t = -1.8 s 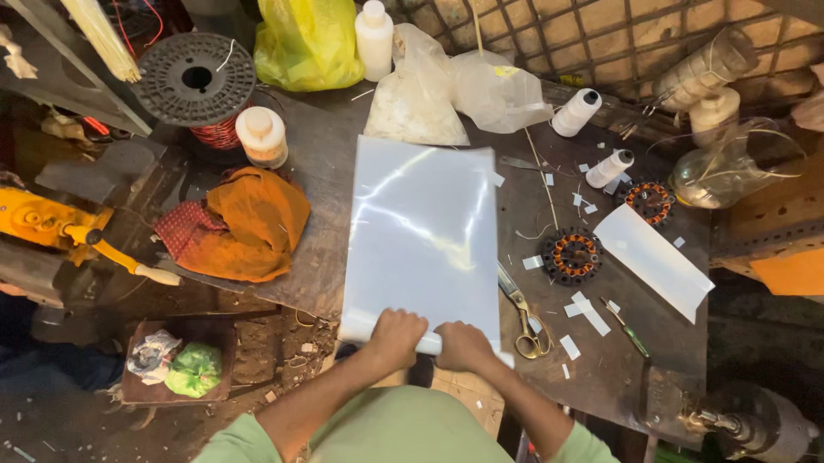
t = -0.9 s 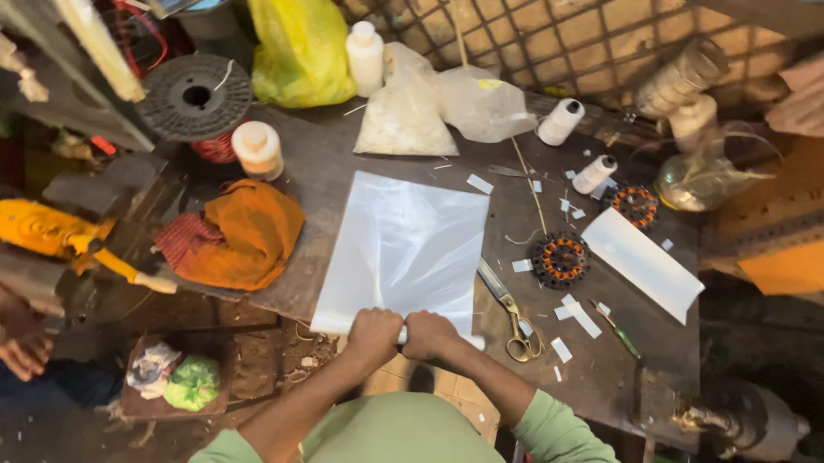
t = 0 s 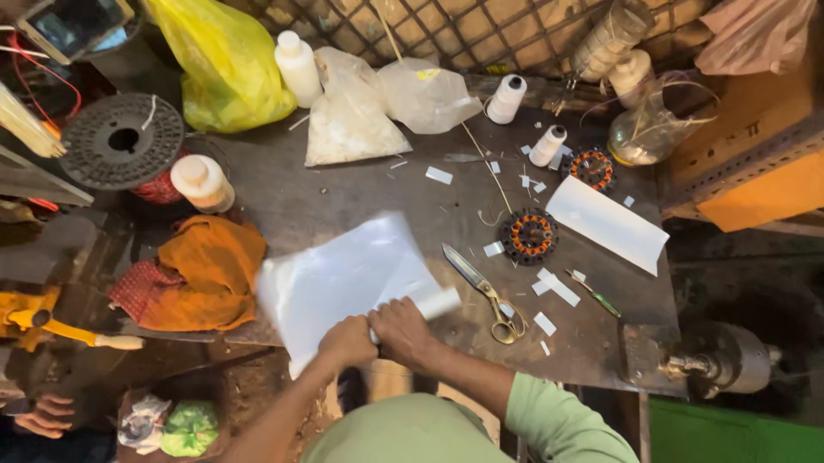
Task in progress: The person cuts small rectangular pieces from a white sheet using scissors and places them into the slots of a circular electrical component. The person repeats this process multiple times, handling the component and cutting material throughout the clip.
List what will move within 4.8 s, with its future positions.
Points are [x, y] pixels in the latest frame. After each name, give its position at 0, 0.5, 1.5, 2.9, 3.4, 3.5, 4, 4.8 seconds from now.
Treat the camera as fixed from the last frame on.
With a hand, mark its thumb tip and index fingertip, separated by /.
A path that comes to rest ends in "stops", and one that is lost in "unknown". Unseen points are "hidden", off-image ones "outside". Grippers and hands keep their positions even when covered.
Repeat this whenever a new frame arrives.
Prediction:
large translucent plastic sheet: [350, 286] [362, 296] [370, 324] hidden outside outside hidden hidden
round stator with orange coils and shaft: [528, 235] [528, 235] [528, 235] [528, 235] [528, 235] [528, 235] [528, 235] [537, 274]
left hand: [368, 348]/[366, 339] [360, 345]/[359, 336] [357, 327]/[360, 318] unknown
right hand: [376, 346]/[378, 322] [378, 337]/[383, 323] [374, 342]/[377, 328] [417, 210]/[422, 201] outside outside [435, 158]/[435, 145] [533, 288]/[569, 282]

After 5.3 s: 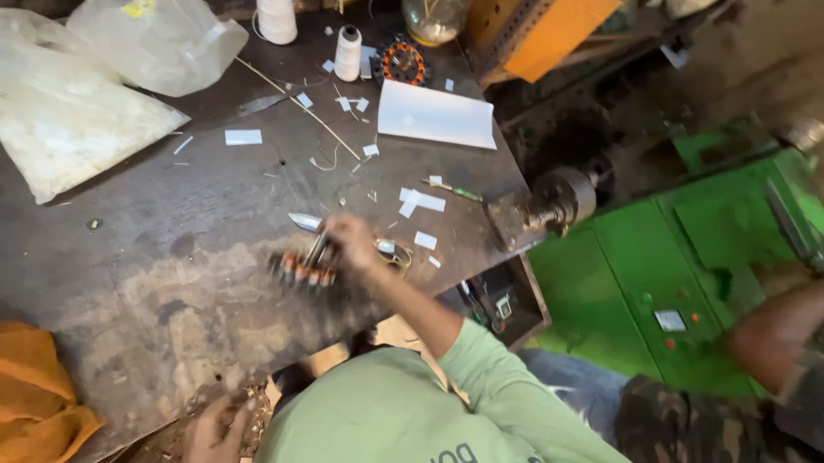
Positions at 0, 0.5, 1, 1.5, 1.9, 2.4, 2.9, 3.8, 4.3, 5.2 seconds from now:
round stator with orange coils and shaft: [304, 269] [297, 287] [301, 285] [294, 293] [293, 296] [291, 293] [289, 298] [288, 298] [297, 292] [305, 273]
brass-handled scissors: [376, 244] [357, 233] [332, 196] [305, 175] [317, 185] stops
green-handled screwdriver: [457, 190] [457, 190] [457, 190] [457, 190] [458, 177] [470, 180] stops
long white strip piece: [425, 201] [425, 201] [425, 201] [425, 201] [425, 201] [425, 201] [406, 223] [393, 264] [406, 178] [406, 178]
short white strip piece: [409, 205] [409, 205] [409, 205] [409, 205] [409, 205] [409, 205] [405, 214] [411, 223] stops
white rectangular scrap: [425, 239] [425, 239] [425, 239] [425, 239] [425, 239] [440, 243] [441, 226] stops
left hand: [251, 392]/[236, 371] [301, 293]/[271, 273] [291, 293]/[267, 272] [287, 299]/[263, 281] [288, 304]/[263, 280] [284, 300]/[259, 279] [282, 305]/[253, 281] [285, 306]/[248, 281] [300, 300]/[264, 271] [309, 276]/[293, 262]
right hand: [327, 218]/[323, 229] [360, 223]/[359, 208] [345, 218]/[341, 201] [307, 211]/[295, 189] [461, 187]/[465, 178] [441, 259]/[446, 238] [397, 261]/[408, 225] [398, 262]/[392, 251] [392, 128]/[386, 121] [328, 268]/[325, 254]

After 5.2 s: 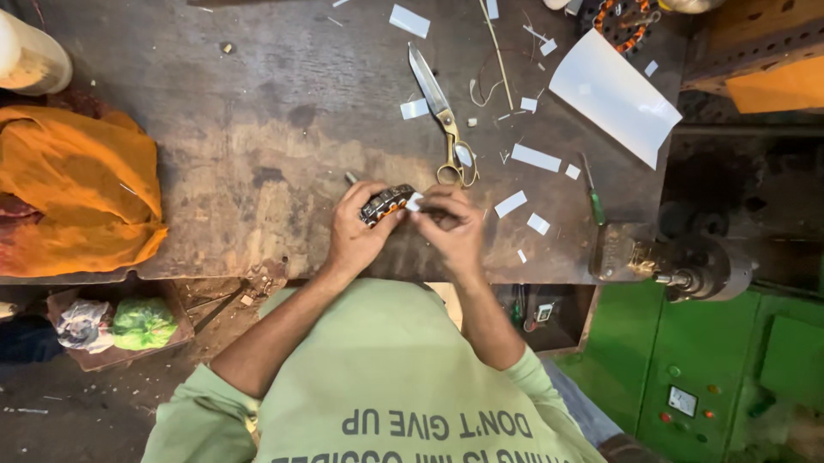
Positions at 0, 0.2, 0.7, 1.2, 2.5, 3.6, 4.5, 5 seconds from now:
round stator with orange coils and shaft: [388, 205] [379, 208] [361, 205] [351, 201] [341, 198] [400, 204] [450, 192] [450, 192]
white rectangular sheet: [614, 95] [614, 95] [614, 95] [614, 95] [614, 95] [614, 95] [416, 151] [409, 263]
small white slot insert: [415, 202] [396, 210] [396, 203] [399, 197] [404, 201] [417, 229] hidden hidden
left hand: [396, 213]/[389, 192] [391, 214]/[386, 188] [392, 208]/[384, 192] [392, 206]/[384, 192] [400, 203]/[385, 198] [371, 217]/[370, 186] [334, 242]/[334, 233] [344, 272]/[356, 263]
right hand: [416, 215]/[420, 200] [401, 221]/[404, 214] [399, 205]/[403, 206] [403, 207]/[410, 195] [421, 202]/[430, 177] [427, 230]/[427, 229] [439, 184]/[446, 161] [436, 228]/[411, 220]

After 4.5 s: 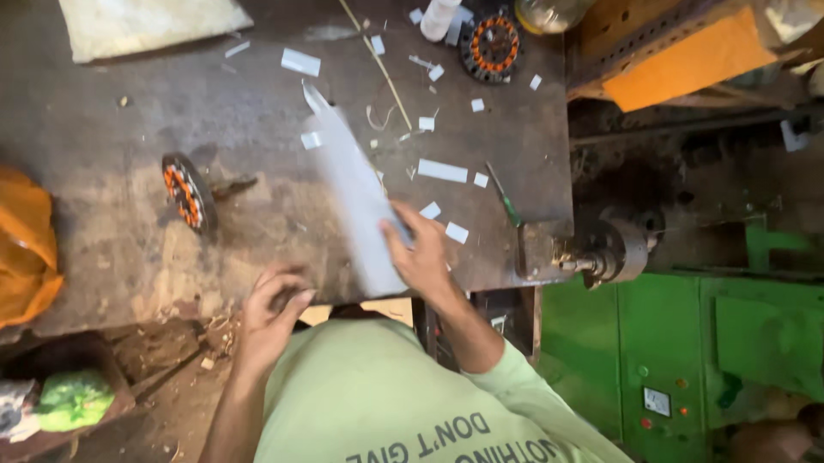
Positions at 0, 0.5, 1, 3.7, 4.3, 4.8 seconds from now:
brass-handled scissors: [313, 95] [313, 95] [399, 153] [434, 351] [438, 335] [429, 335]
white rectangular sheet: [360, 199] [374, 299] [361, 263] [372, 273] [425, 219] [421, 250]
left hand: [306, 294]/[304, 285] [319, 319]/[329, 309] [340, 319]/[343, 314] [328, 328]/[327, 324] [402, 285]/[400, 275] [398, 298]/[397, 286]
right hand: [391, 222]/[393, 202] [397, 262]/[373, 260] [411, 201]/[406, 186] [424, 388]/[416, 406] [425, 378]/[422, 390] [429, 391]/[424, 406]

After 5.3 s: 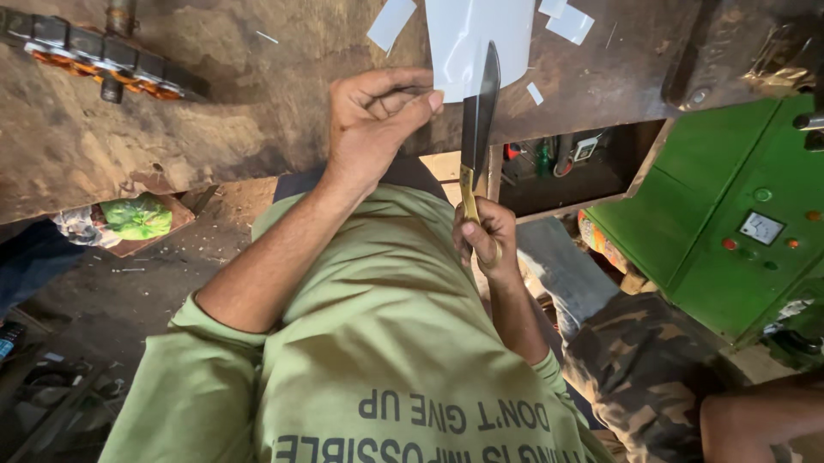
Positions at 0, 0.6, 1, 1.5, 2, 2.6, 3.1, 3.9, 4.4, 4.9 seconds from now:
brass-handled scissors: [469, 165] [459, 160] [456, 157] [456, 156] [464, 148] [460, 140] [464, 113] [467, 104] [465, 117] [456, 106]
white rectangular sheet: [479, 39] [475, 51] [474, 52] [479, 55] [487, 18] outside outside outside outside [484, 13]
left hand: [433, 99]/[434, 75] [429, 91]/[428, 76] [426, 91]/[427, 74] [429, 92]/[429, 78] [402, 96]/[417, 27] [458, 22]/[439, 1] [456, 25]/[449, 14] [450, 68]/[428, 5] [451, 1]/outside [434, 12]/outside
right hand: [468, 223]/[460, 230] [467, 230]/[451, 218] [457, 229]/[448, 216] [438, 218]/[448, 220] [450, 211]/[453, 214] [442, 199]/[446, 207] [450, 177]/[449, 185] [442, 155]/[446, 167] [445, 175]/[446, 182] [446, 168]/[448, 177]

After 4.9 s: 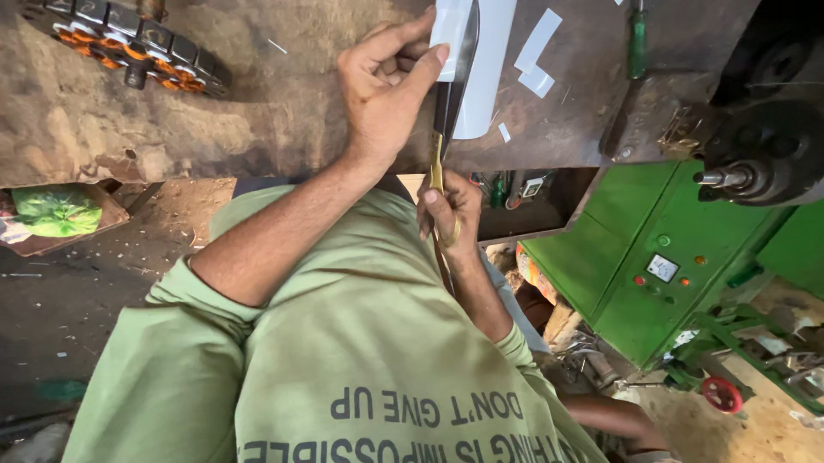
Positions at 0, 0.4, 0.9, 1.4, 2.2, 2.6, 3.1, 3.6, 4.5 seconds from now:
brass-handled scissors: [440, 135] [441, 135] [445, 130] [442, 136] [450, 118] [452, 105] [447, 91] [449, 88] [447, 71]
white rectangular sheet: [487, 62] [486, 63] [488, 63] [484, 66] [496, 50] [499, 31] [485, 26] [486, 7] [492, 13]
left hand: [441, 51]/[435, 14] [442, 57]/[436, 21] [442, 71]/[437, 34] [438, 24]/[430, 4] [450, 30]/outside outside outside outside outside
right hand: [427, 189]/[424, 199] [417, 188]/[423, 198] [426, 181]/[427, 192] [421, 189]/[426, 202] [427, 173]/[431, 191] [440, 184]/[433, 189] [443, 162]/[436, 168] [435, 162]/[432, 162] [439, 111]/[436, 122]

